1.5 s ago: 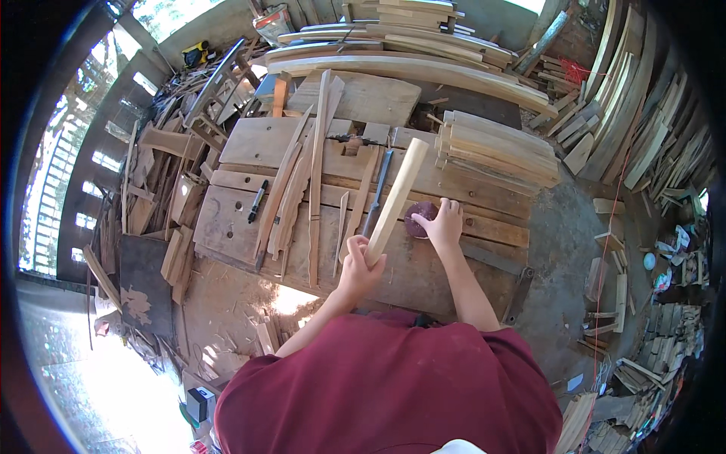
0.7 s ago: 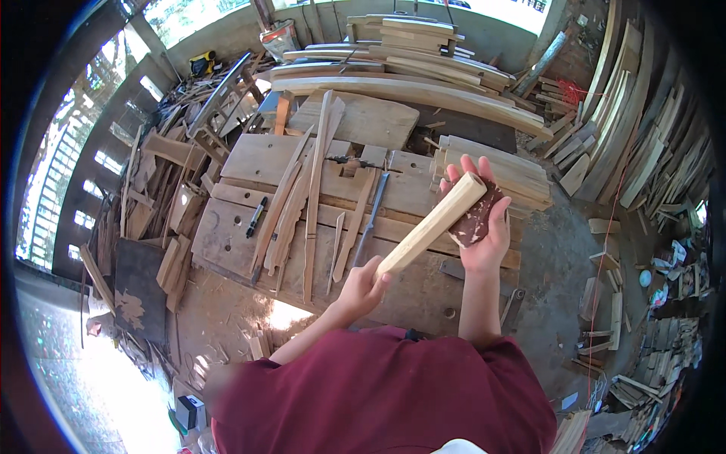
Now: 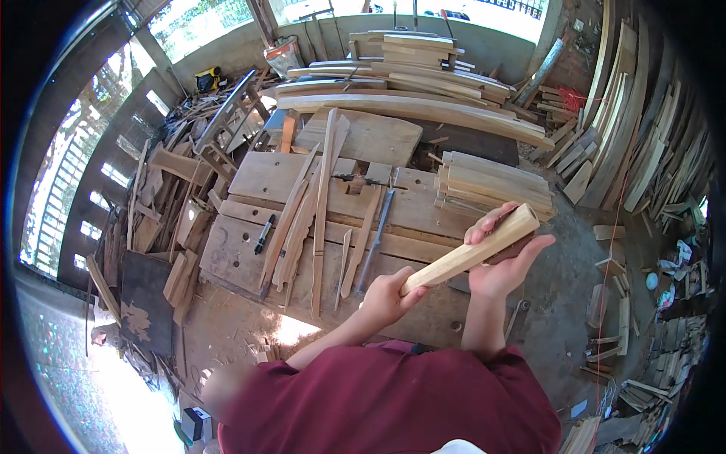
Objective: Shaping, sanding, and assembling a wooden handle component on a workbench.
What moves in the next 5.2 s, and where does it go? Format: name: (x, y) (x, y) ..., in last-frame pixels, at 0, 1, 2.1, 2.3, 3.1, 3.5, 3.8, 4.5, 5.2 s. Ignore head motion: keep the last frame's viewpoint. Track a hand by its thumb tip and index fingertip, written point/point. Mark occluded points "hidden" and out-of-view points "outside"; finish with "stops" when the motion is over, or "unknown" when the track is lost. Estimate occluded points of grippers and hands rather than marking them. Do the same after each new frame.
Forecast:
pale wooden handle: (461, 259) (470, 239) (473, 227) (472, 248) (468, 229) (463, 225) (462, 237) (459, 254) (451, 251)
dark red sandpaper disc: (507, 239) (473, 243) (459, 231) (500, 214) (457, 232) (443, 235) (463, 227) (487, 223) (491, 218)
left hand: (426, 289)/(414, 284) (436, 278)/(428, 278) (439, 276)/(437, 280) (438, 280)/(433, 287) (431, 277)/(428, 284) (428, 270)/(425, 276) (430, 275)/(425, 279) (425, 284)/(421, 292) (416, 281)/(412, 297)
right hand: (557, 246)/(505, 207) (531, 245)/(484, 205) (510, 238)/(473, 201) (540, 226)/(502, 186) (508, 234)/(473, 203) (489, 237)/(460, 204) (512, 231)/(477, 200) (529, 226)/(496, 192) (539, 221)/(497, 173)

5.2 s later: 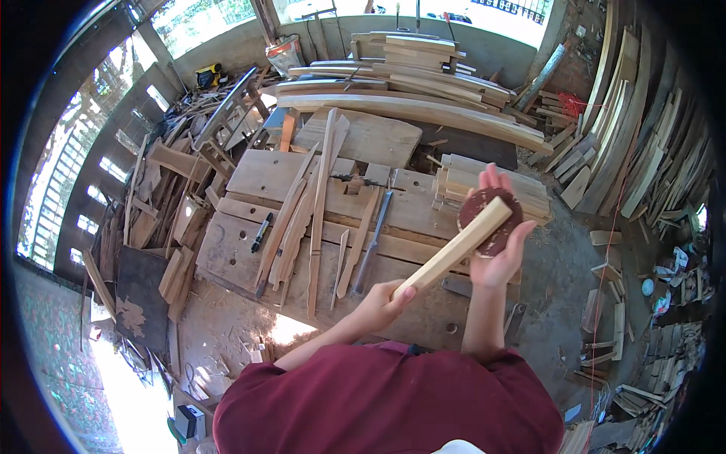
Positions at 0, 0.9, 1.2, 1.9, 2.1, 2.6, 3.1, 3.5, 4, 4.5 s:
pale wooden handle: (449, 253) (419, 241) (410, 252) (415, 259) (429, 261) (426, 251) (429, 260) (427, 255) (431, 255) (407, 250)
dark red sandpaper disc: (490, 221) (450, 238) (450, 237) (424, 248) (440, 245) (434, 248) (465, 224) (464, 218) (437, 245) (414, 266)
left hand: (414, 283)/(410, 299) (388, 252)/(392, 302) (378, 260)/(398, 304) (380, 272)/(391, 314) (399, 278)/(402, 301) (397, 271)/(395, 294) (400, 267)/(402, 301) (397, 262)/(404, 298) (405, 259)/(417, 278) (424, 263)/(425, 250)
right hand: (538, 226)/(497, 177) (487, 230)/(445, 195) (488, 229)/(449, 194) (468, 237)/(432, 206) (490, 241)/(442, 206) (490, 240)/(438, 209) (508, 230)/(459, 192) (501, 224)/(454, 190) (406, 252)/(421, 223) (390, 253)/(402, 242)

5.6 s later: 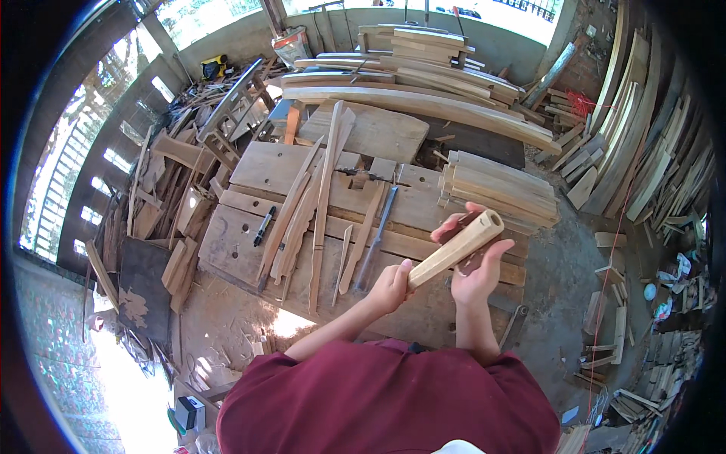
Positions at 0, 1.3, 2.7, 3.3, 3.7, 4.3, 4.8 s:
pale wooden handle: (448, 254) (448, 247) (462, 264) (474, 252) (461, 255) (474, 239) (466, 248)
dark red sandpaper disc: (466, 242) (446, 254) (469, 271) (472, 259) (505, 231) (461, 249) (473, 242)
left hand: (407, 257)/(411, 288) (407, 254)/(416, 284) outside (428, 294)/(431, 268) (428, 285)/(419, 274) (438, 279)/(426, 273) (431, 283)/(421, 282)
right hand: (514, 245)/(463, 207) (496, 259)/(445, 219) (481, 270)/(466, 240) (500, 259)/(479, 228) (539, 240)/(509, 200) (510, 249)/(475, 219) (515, 241)/(483, 217)

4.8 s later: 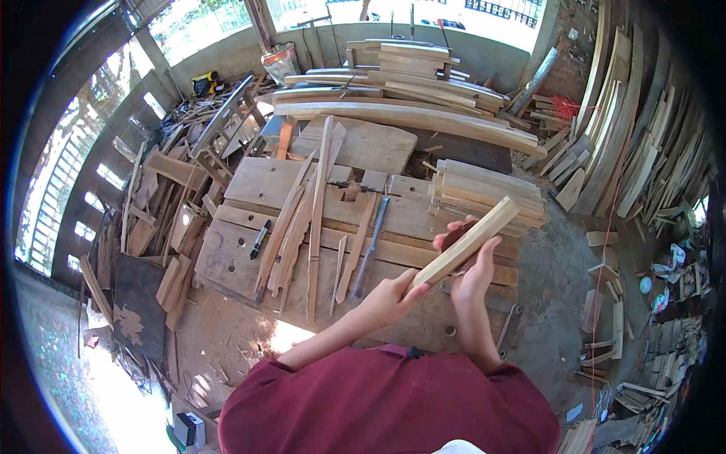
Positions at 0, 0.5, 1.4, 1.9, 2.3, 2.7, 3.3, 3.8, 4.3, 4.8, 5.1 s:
pale wooden handle: (457, 251) (445, 260) (424, 240) (417, 264) (414, 269) (416, 268) (412, 269) (410, 270) (414, 275) (417, 275) (412, 272)
dark red sandpaper disc: (463, 244) (474, 231) (451, 241) (444, 240) (453, 245) (463, 240) (457, 235) (428, 260) (455, 228) (452, 232) (432, 247)
left hand: (425, 286)/(415, 287) (415, 294)/(407, 296) (394, 283)/(388, 268) (386, 284)/(401, 297) (386, 281)/(397, 311) (404, 290)/(407, 297) (387, 280)/(403, 308) (387, 275)/(401, 309) (394, 279)/(403, 313) (395, 282)/(405, 314) (391, 282)/(409, 302)
right hand: (504, 240)/(471, 219) (506, 222)/(474, 206) (486, 234)/(449, 204) (465, 229)/(451, 203) (454, 233)/(445, 213) (446, 230)/(455, 219) (438, 230)/(448, 204) (432, 245)/(423, 230) (462, 211)/(452, 203) (456, 220)/(452, 204) (449, 234)/(431, 217)

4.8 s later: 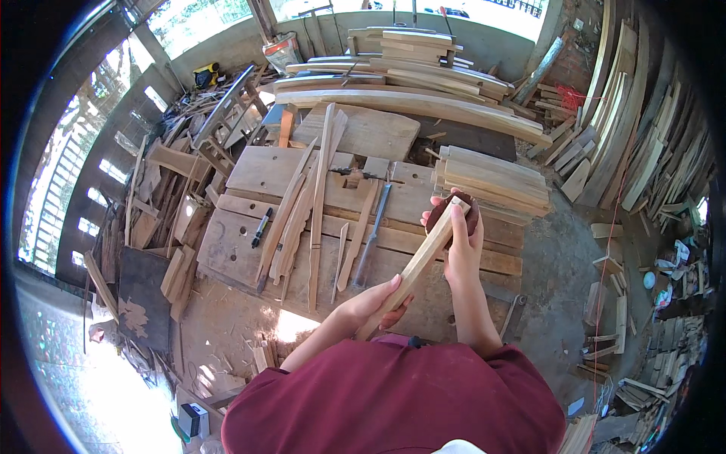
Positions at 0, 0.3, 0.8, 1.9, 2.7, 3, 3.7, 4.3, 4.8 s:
pale wooden handle: (419, 263) (414, 260) (423, 249) (426, 259) (428, 257) (430, 242) (434, 241) (415, 251) (428, 236)
dark red sandpaper disc: (455, 219) (434, 235) (463, 219) (465, 229) (464, 227) (442, 227) (428, 235) (424, 229) (425, 229)
left hand: (396, 270)/(407, 302) (392, 270)/(410, 291) (405, 281)/(396, 254) (405, 285)/(402, 282) (410, 284)/(397, 279) (410, 275)/(397, 274) (415, 275)/(404, 274) (401, 279)/(393, 276) (411, 271)/(400, 277)
right hand: (458, 207)/(455, 191) (451, 221)/(433, 204) (512, 228)/(475, 189) (495, 216)/(465, 195) (502, 222)/(465, 194) (490, 221)/(451, 192) (485, 235)/(450, 199) (465, 228)/(432, 204) (470, 228)/(434, 200)

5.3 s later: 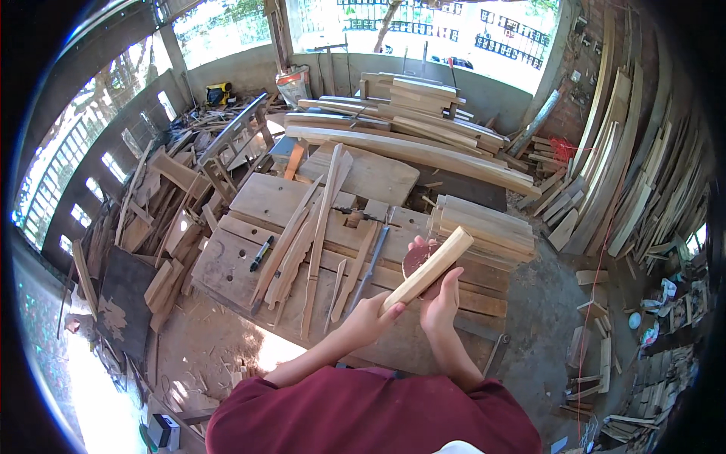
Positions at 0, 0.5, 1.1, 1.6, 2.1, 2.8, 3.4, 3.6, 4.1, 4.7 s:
pale wooden handle: (421, 277) (421, 281) (433, 278) (431, 266) (418, 273) (423, 265) (418, 288) (413, 290) (430, 275) (440, 268)
dark red sandpaper disc: (425, 266) (426, 265) (448, 254) (426, 260) (422, 253) (413, 264) (443, 255) (433, 264) (452, 255) (421, 276)
left hand: (404, 307)/(395, 309) (407, 304)/(402, 313) (415, 302)/(407, 314) (417, 289)/(416, 306) (405, 298)/(401, 311) (410, 295)/(401, 311) (402, 312)/(392, 329) (397, 308)/(393, 325) (399, 311)/(390, 295) (406, 309)/(396, 296)
right hand: (468, 267)/(437, 240) (472, 264)/(439, 237) (484, 259)/(452, 232) (469, 261)/(439, 233) (461, 254)/(431, 231) (451, 265)/(425, 241) (473, 252)/(444, 231) (448, 256)/(434, 246) (483, 258)/(457, 234) (469, 278)/(434, 242)

